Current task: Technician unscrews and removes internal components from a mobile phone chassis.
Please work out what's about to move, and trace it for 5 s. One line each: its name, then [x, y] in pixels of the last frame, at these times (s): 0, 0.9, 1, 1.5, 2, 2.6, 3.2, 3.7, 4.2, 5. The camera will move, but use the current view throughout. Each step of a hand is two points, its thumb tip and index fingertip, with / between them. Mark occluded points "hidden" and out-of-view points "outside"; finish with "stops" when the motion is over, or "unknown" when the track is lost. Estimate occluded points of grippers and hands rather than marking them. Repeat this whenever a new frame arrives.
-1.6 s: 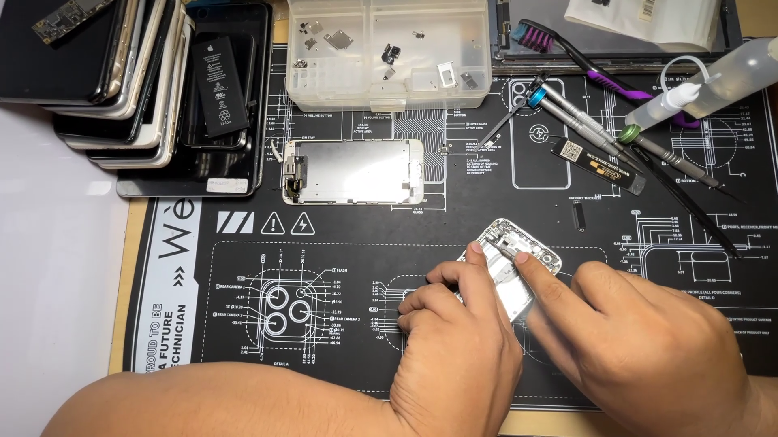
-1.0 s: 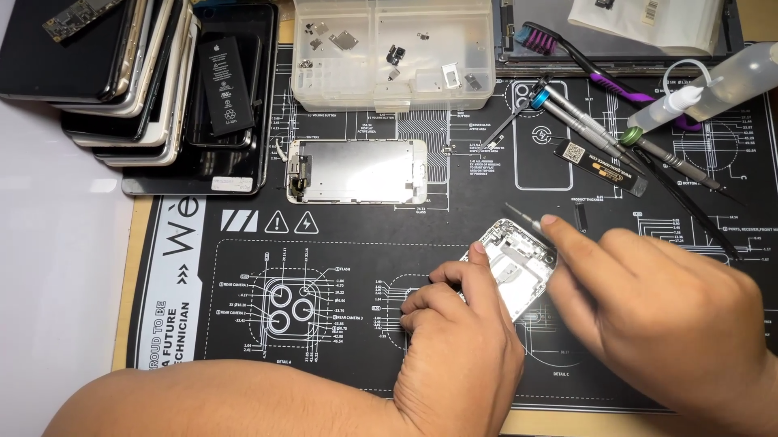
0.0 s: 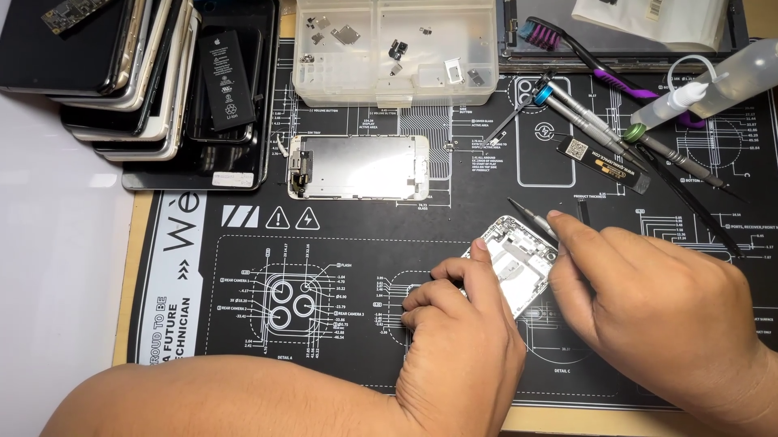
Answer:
silver precision screwdriver: [535, 220] [534, 224] [538, 217] [534, 222] [534, 223] [526, 260] [524, 259] [524, 259] [524, 259] [515, 210]
right hand: [578, 241]/[561, 222] [576, 248]/[560, 226] [578, 240]/[563, 220] [574, 252]/[559, 227] [578, 255]/[559, 226] [560, 283]/[552, 258] [558, 286]/[550, 262] [561, 287]/[547, 261] [556, 283]/[548, 259] [554, 238]/[536, 208]

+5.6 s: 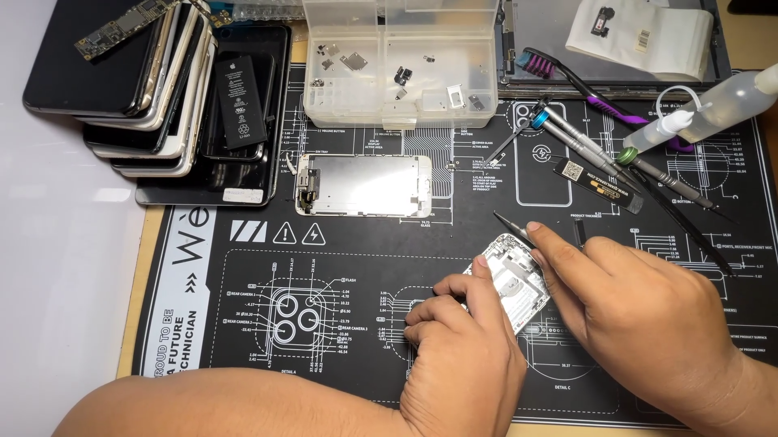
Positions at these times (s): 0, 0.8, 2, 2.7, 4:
silver precision screwdriver: [515, 229] [516, 241] [512, 228] [513, 231] [521, 269]
right hand: [546, 257]/[538, 228] [544, 266]/[538, 241] [560, 265]/[538, 232] [561, 271]/[538, 234] [546, 278]/[556, 282]

